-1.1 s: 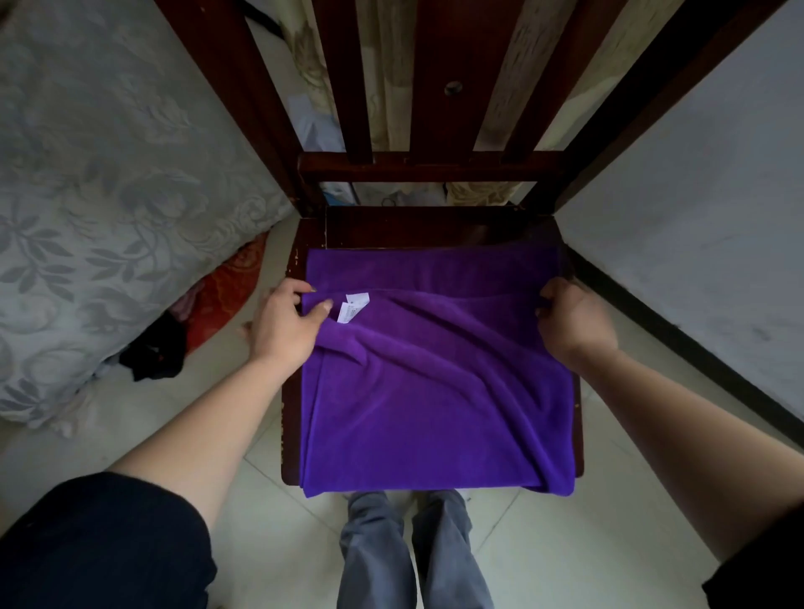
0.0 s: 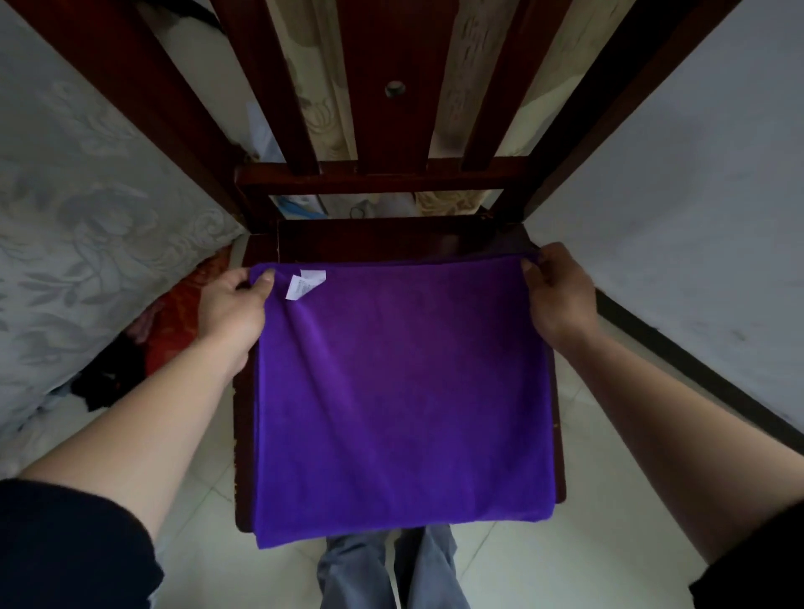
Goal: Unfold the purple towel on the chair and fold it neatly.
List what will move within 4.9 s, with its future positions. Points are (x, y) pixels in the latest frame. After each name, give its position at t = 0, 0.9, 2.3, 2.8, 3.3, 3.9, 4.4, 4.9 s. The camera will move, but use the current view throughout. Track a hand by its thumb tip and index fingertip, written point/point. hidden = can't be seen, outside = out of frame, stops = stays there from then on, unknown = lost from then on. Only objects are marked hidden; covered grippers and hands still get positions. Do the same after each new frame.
purple towel: (404, 396) (406, 395) (399, 384) (399, 389) (396, 361) (393, 321) (392, 319) (401, 366)
left hand: (272, 267)/(274, 272) (283, 276)/(273, 272) (268, 538)/(258, 537) (225, 505)/(240, 475) (233, 352)/(229, 328) (249, 296)/(229, 280) (275, 383)/(268, 379) (267, 428)/(246, 402)
right hand: (531, 257)/(529, 262) (518, 272)/(528, 275) (542, 515)/(559, 526) (587, 461)/(576, 436) (572, 331)/(553, 318) (533, 289)/(539, 270) (518, 354)/(533, 361) (518, 379)/(524, 375)

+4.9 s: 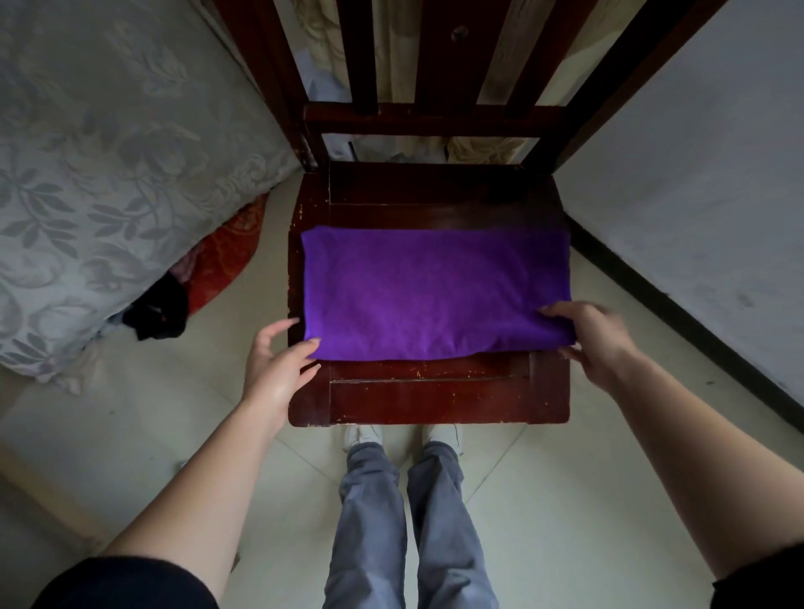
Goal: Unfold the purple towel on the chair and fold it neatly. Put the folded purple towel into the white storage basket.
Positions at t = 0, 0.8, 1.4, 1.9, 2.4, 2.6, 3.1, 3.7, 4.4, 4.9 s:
purple towel: (436, 293) (359, 276) (369, 292) (361, 326) outside outside hidden hidden hidden hidden
left hand: (318, 339)/(300, 317) (279, 303)/(313, 308) (316, 301)/(302, 293) (310, 334)/(311, 323) outside outside unknown
right hand: (538, 309)/(543, 306) (312, 304)/(325, 316) (438, 292)/(432, 293) (398, 324)/(398, 315) outside/(407, 486) outside unknown

